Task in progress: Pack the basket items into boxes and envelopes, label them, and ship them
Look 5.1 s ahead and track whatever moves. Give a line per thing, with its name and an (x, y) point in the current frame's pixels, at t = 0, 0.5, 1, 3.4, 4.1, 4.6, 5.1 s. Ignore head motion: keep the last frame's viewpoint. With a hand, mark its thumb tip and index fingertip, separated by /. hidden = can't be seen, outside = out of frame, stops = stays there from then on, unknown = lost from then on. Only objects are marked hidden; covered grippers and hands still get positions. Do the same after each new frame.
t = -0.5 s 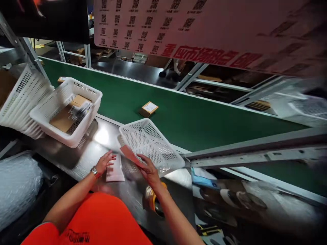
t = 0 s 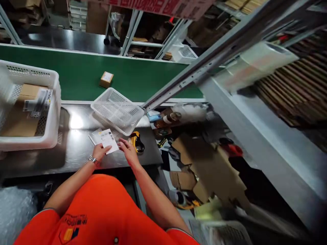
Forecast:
white shipping label: (107, 141) (115, 146) (130, 156) (130, 165) (101, 143) stops
left hand: (113, 147)/(111, 148) (119, 152)/(115, 152) (135, 163)/(129, 161) (114, 164)/(118, 168) (97, 157)/(95, 159) (99, 153)/(99, 151) (98, 153)/(98, 149)
right hand: (119, 142)/(117, 139) (126, 156)/(124, 156) (144, 169)/(139, 167) (119, 161)/(116, 160) (106, 147)/(109, 148) (108, 149)/(110, 150) (110, 148)/(107, 145)

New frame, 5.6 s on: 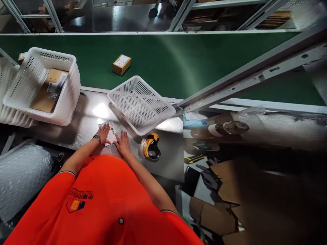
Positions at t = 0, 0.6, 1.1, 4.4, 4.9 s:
small white mailer envelope: (109, 134) (110, 134) (106, 143) (128, 56) (128, 56)
white shipping label: (110, 135) (110, 134) (107, 142) hidden hidden
white perforated plastic basket: (41, 84) (41, 84) (41, 84) (40, 93) (19, 80)
left hand: (110, 143)/(110, 127) (112, 143)/(107, 127) (109, 143)/(110, 133) (36, 106)/(24, 104) (11, 97)/outside
right hand: (114, 141)/(115, 134) (115, 138)/(116, 138) (108, 141)/(111, 141) unknown

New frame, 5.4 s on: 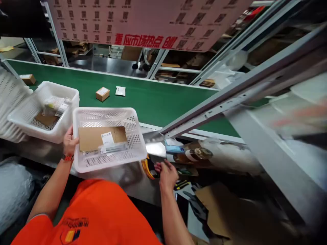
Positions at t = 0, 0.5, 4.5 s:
white perforated plastic basket: (108, 138) (116, 153) (94, 125)
long brown cardboard box: (101, 138) (111, 152) hidden
left hand: (80, 138)/(76, 123) (91, 143)/(94, 134) unknown
right hand: (158, 159)/(161, 158) (126, 157)/(128, 154) unknown

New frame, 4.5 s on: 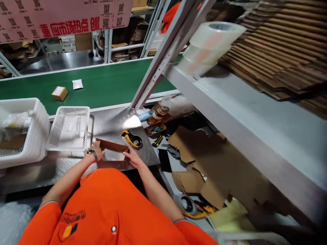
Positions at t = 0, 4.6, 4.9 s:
yellow tape dispenser: (132, 140) hidden (148, 164)

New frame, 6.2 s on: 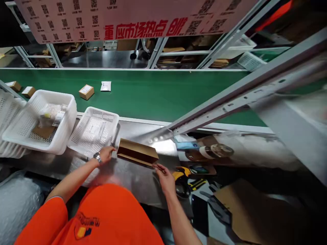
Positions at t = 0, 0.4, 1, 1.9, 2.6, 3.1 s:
long brown cardboard box: (137, 153) (139, 151) (135, 162) (133, 162) (133, 162) (131, 162)
long item in clear plastic wrap: (101, 132) (102, 130) (132, 146) (137, 164) hidden hidden
left hand: (110, 152)/(115, 149) (104, 139)/(99, 134) (115, 151)/(117, 151) (127, 157)/(127, 151) (124, 161)/(119, 152) (123, 158)/(116, 152)
right hand: (155, 167)/(158, 165) (152, 157)/(153, 160) (153, 170)/(153, 174) (142, 168)/(143, 171) (141, 172)/(141, 172) (136, 174)/(134, 163)

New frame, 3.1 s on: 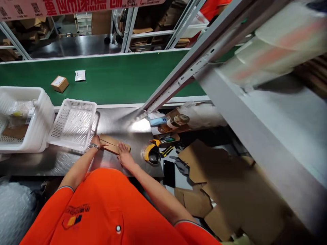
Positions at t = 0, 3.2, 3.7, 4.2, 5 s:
long brown cardboard box: (113, 145) (120, 157) (121, 157) (134, 161) (111, 148)
yellow tape dispenser: (152, 152) (131, 171) hidden hidden (120, 154)
left hand: (106, 143)/(100, 139) (112, 144)/(109, 147) (124, 172)/(134, 161) (130, 173)/(143, 147) (100, 153)/(107, 136)
right hand: (119, 154)/(116, 145) (132, 179)/(132, 168) unknown

